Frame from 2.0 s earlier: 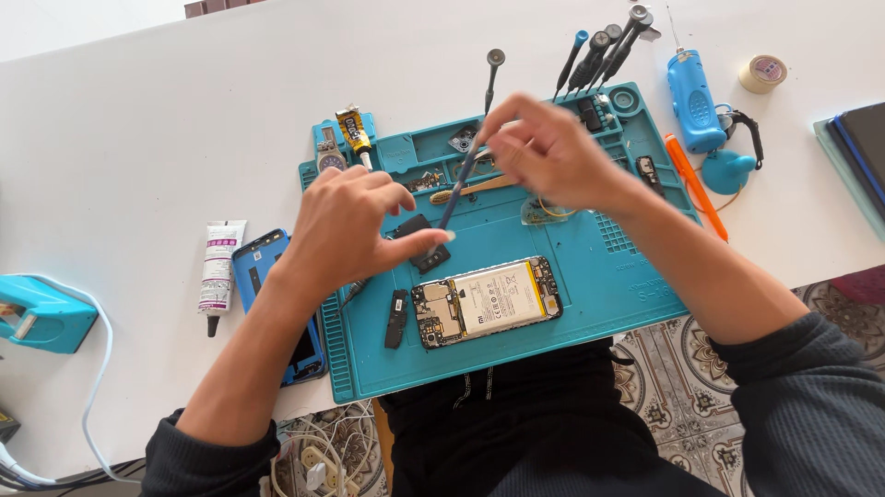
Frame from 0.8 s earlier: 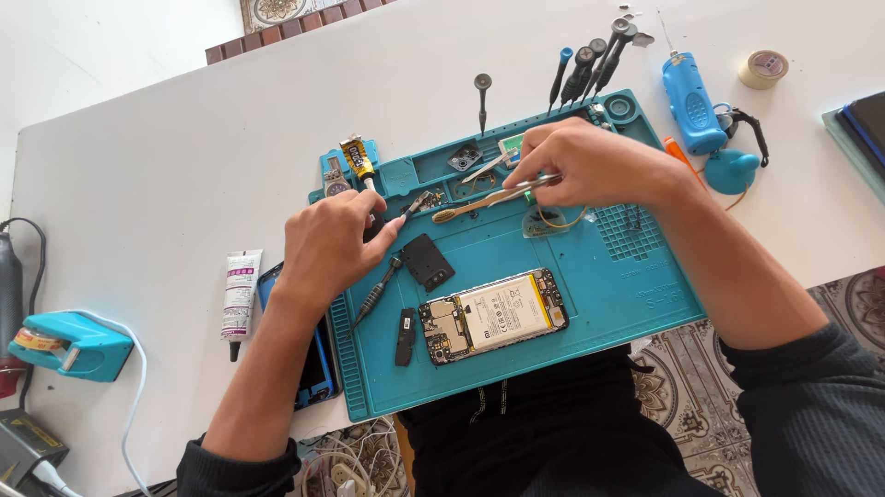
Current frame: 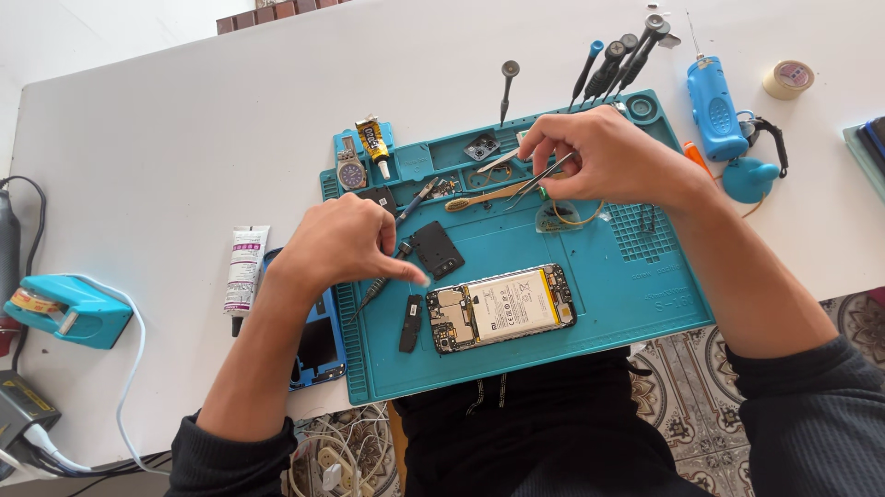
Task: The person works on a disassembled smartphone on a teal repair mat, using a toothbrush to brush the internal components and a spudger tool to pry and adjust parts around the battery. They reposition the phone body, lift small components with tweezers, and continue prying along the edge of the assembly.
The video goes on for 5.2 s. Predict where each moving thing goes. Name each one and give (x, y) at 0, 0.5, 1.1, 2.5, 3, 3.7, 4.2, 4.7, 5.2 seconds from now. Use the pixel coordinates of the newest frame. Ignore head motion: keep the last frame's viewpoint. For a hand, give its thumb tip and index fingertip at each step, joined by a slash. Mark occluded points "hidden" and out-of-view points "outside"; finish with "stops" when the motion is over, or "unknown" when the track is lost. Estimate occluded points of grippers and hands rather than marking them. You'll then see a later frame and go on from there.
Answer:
metal tweezers: (543, 174) (524, 168) (521, 171) (634, 245) (604, 270) (602, 274) (596, 279) stops
gray precision screwdriver: (379, 283) (381, 280) (410, 282) stops
left hand: (421, 284)/(378, 258) (415, 265)/(389, 261) (432, 255)/(401, 260) (432, 256)/(389, 260) (437, 252)/(394, 257) stops
right hand: (547, 183)/(524, 157) (501, 198)/(502, 186) (496, 201)/(503, 195) (608, 244)/(600, 241) (584, 273)/(575, 273) (577, 281)/(569, 273) (569, 288)/(561, 276) stops

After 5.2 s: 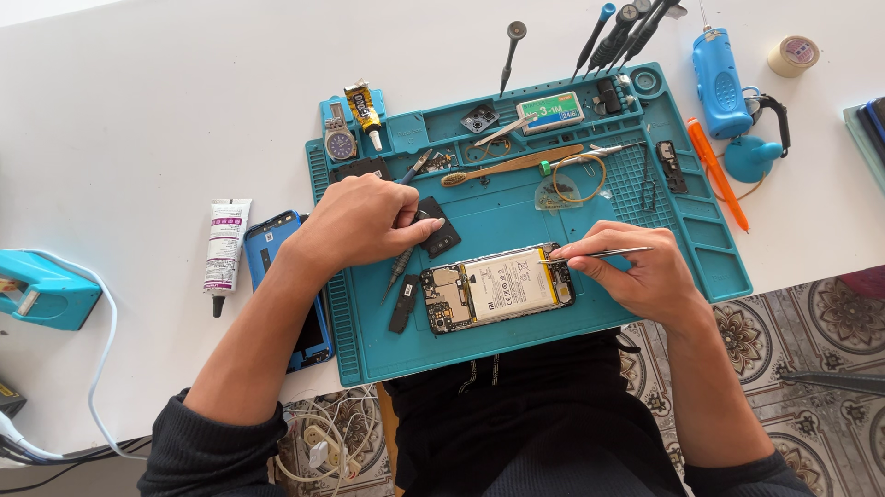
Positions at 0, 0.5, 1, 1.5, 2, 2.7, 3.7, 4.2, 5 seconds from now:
metal tweezers: (599, 254) (620, 238) (628, 227) stops
right hand: (570, 264)/(564, 251) (587, 241)/(582, 239) (599, 228)/(594, 230) (598, 230)/(591, 230) (598, 224)/(595, 224) (597, 228)/(592, 227) stops

